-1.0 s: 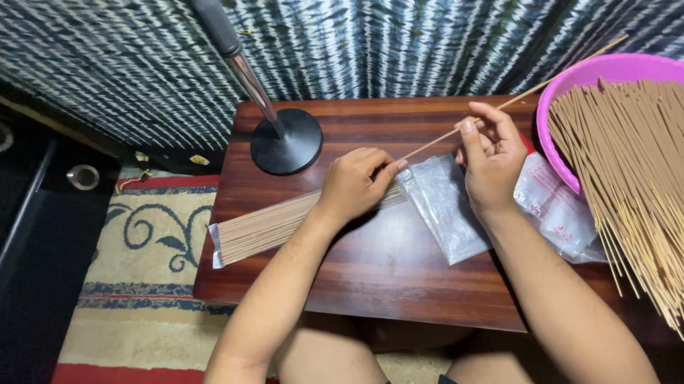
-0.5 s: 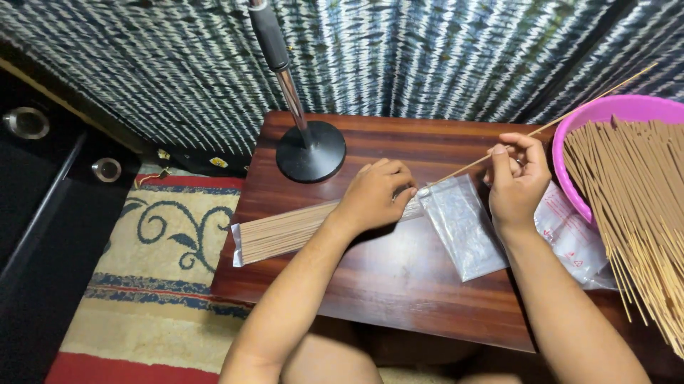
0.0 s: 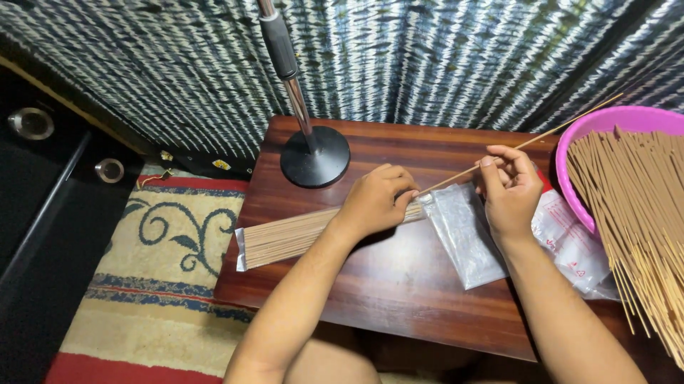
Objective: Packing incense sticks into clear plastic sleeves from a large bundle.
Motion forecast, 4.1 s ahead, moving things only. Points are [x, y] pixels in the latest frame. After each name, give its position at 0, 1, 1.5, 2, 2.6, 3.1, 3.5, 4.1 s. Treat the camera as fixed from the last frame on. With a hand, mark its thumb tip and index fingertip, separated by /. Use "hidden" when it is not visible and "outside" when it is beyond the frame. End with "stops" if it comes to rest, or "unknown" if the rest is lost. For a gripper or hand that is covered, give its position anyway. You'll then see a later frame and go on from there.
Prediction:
single thin incense stick: [515, 148] [468, 168] [462, 174] [462, 173] [454, 172] [451, 165] [454, 166] [436, 177]
left hand: [412, 194]/[410, 195] [415, 188]/[413, 189] [419, 201]/[424, 171] [410, 188]/[420, 174] [408, 185]/[412, 182] [408, 182]/[410, 180] [409, 182]/[411, 180] [413, 185]/[414, 184]
right hand: [486, 158]/[492, 148] [445, 182]/[440, 172] [431, 196]/[426, 189] [458, 181]/[455, 171] [456, 179]/[453, 170] [484, 163]/[493, 144] [492, 157]/[506, 144] [465, 167]/[466, 163]

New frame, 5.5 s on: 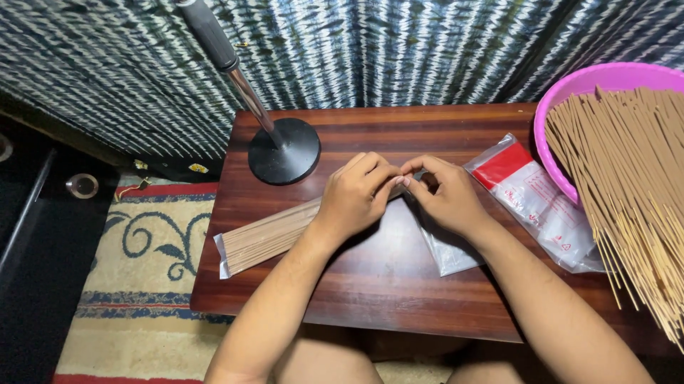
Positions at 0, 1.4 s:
right hand: [405, 180]/[401, 173] [404, 185]/[401, 158]

